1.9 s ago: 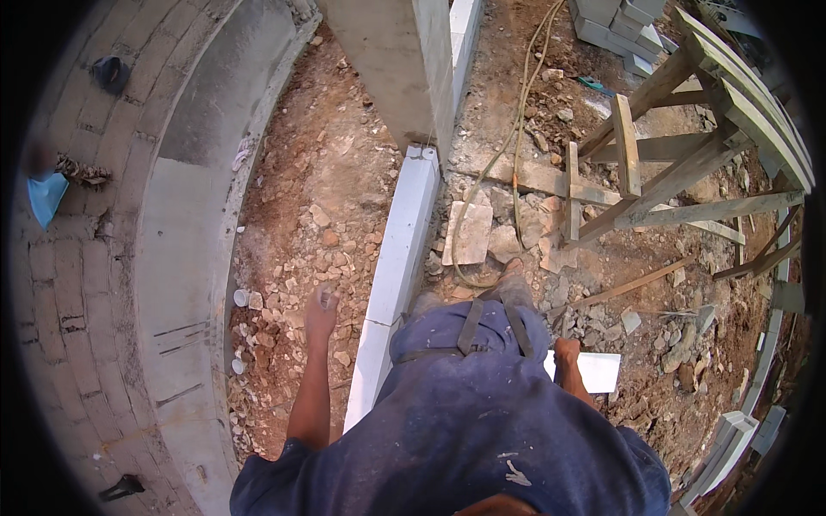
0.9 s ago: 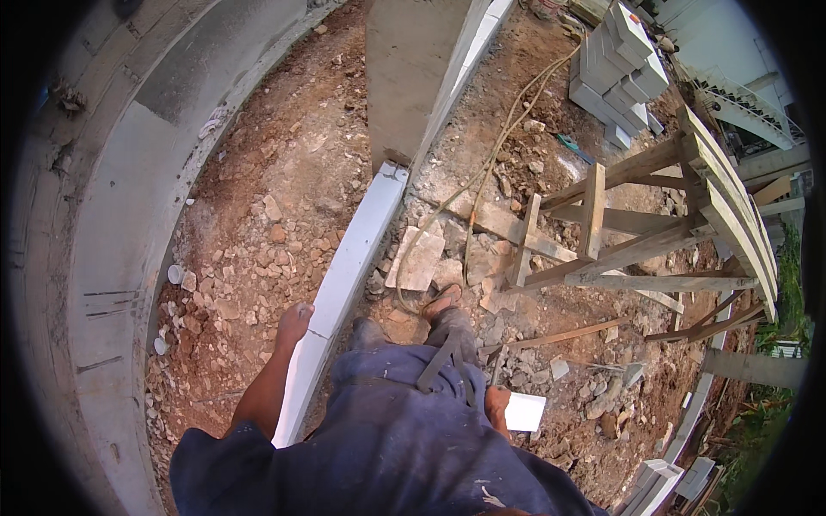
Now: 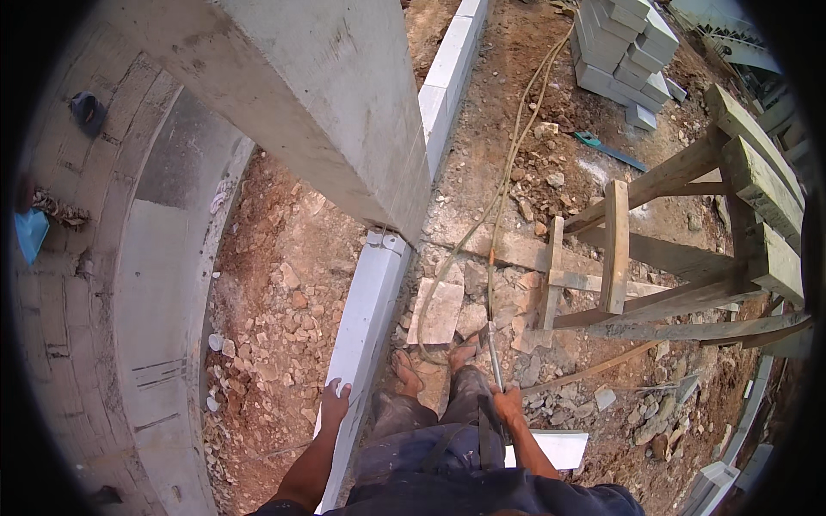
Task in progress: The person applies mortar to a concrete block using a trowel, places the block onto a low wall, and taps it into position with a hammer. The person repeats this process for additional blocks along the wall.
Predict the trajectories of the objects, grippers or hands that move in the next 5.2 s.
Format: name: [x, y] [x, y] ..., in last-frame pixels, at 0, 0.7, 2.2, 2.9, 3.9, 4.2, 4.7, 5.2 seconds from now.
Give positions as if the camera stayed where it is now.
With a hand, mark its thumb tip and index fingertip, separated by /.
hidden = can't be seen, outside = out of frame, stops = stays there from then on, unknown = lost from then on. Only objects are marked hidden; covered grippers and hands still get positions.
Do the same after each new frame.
metal-handled hatchet hammer: [494, 357] [444, 264] [435, 212] [428, 245] [423, 275] [485, 280] [429, 251] [404, 246]
thin guide string: hidden [370, 230] [368, 221] [368, 227] [365, 207] [364, 206] [368, 211] [369, 211]
left hand: [347, 386]/[336, 381] [350, 344]/[342, 340] [343, 340]/[342, 344] [343, 338]/[343, 344] [339, 314]/[338, 318] stops
right hand: [490, 386]/[497, 393] [442, 294]/[428, 311] [438, 215]/[432, 237] [432, 257]/[427, 282] [420, 304]/[422, 308] [461, 281]/[431, 275] [414, 260]/[392, 274] [410, 252]/[394, 270]

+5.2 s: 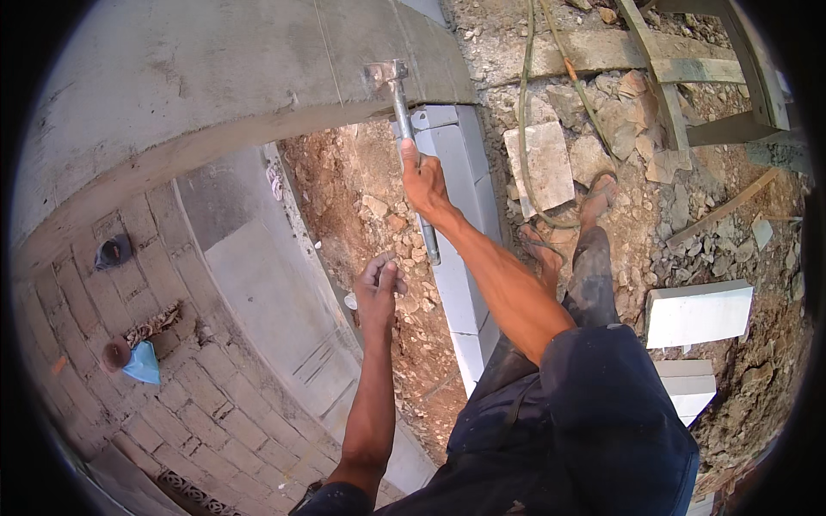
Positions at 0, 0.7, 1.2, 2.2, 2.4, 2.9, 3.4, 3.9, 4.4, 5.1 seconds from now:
metal-handled hatchet hammer: [405, 129] [550, 85] [498, 101] [402, 124] [576, 60] [411, 72] [387, 87] [382, 72] [393, 16] [364, 38]
thin guide string: [345, 116] [344, 128] [352, 126] [347, 122] [346, 113] [354, 109] [352, 98] [334, 101] [335, 106] [348, 90]
right hand: [414, 134]/[418, 166] [500, 107]/[451, 140] [450, 121]/[424, 152] [413, 118]/[414, 157] [490, 65]/[438, 89] [429, 74]/[412, 110] [403, 79]/[401, 113] [393, 61]/[393, 101] [417, 6]/[401, 55] [382, 23]/[377, 59]

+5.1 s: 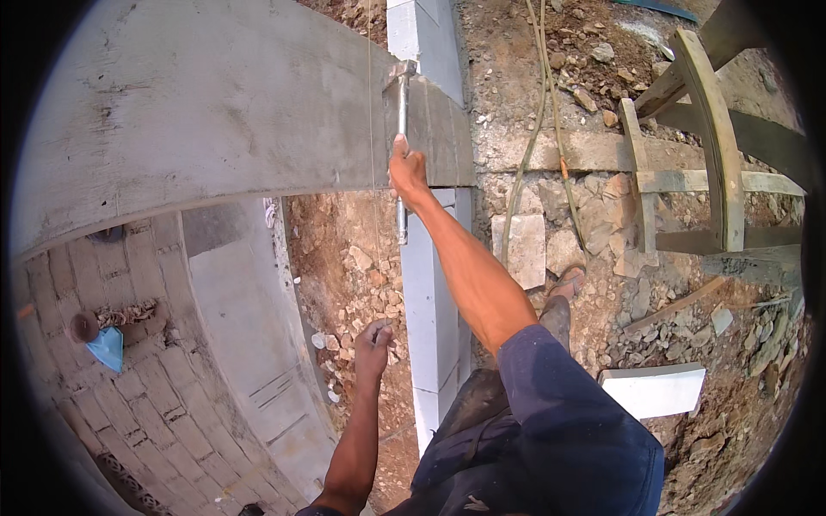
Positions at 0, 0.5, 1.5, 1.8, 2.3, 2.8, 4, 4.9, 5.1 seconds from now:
metal-handled hatchet hammer: [401, 129] [406, 166] [486, 139] [401, 178] [428, 179] [522, 163] [433, 214] [455, 143] [405, 171]
thin guide string: [372, 161] [358, 166] [356, 184] [354, 181] [352, 197] [362, 199] [364, 201] [364, 199] [377, 189]
right hand: [420, 120]/[407, 149] [419, 166]/[409, 199] [487, 170]/[449, 191] [415, 182]/[408, 214] [448, 195]/[427, 229] [496, 196]/[456, 221] [445, 228]/[427, 260] [455, 174]/[429, 204] [423, 173]/[411, 201]

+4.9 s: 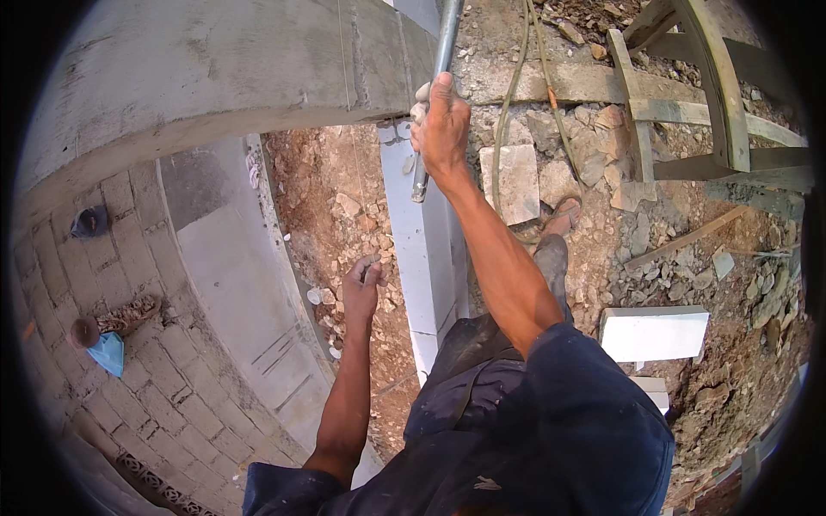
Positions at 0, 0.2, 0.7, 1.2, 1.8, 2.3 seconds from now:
metal-handled hatchet hammer: [447, 49] [393, 84] [392, 65] [404, 31] [539, 93] [606, 277]
thin guide string: [351, 123] [365, 112] [358, 101] [353, 108] hidden hidden
left hand: [378, 266]/[379, 261] [385, 260]/[387, 254] [384, 263]/[386, 259] [381, 254]/[383, 252] [374, 243]/[345, 234] [398, 225]/[374, 218]
right hand: [448, 79]/[421, 114] [414, 84]/[401, 116] [400, 62]/[394, 98] [414, 32]/[400, 66] [540, 115]/[538, 150] [603, 297]/[599, 321]

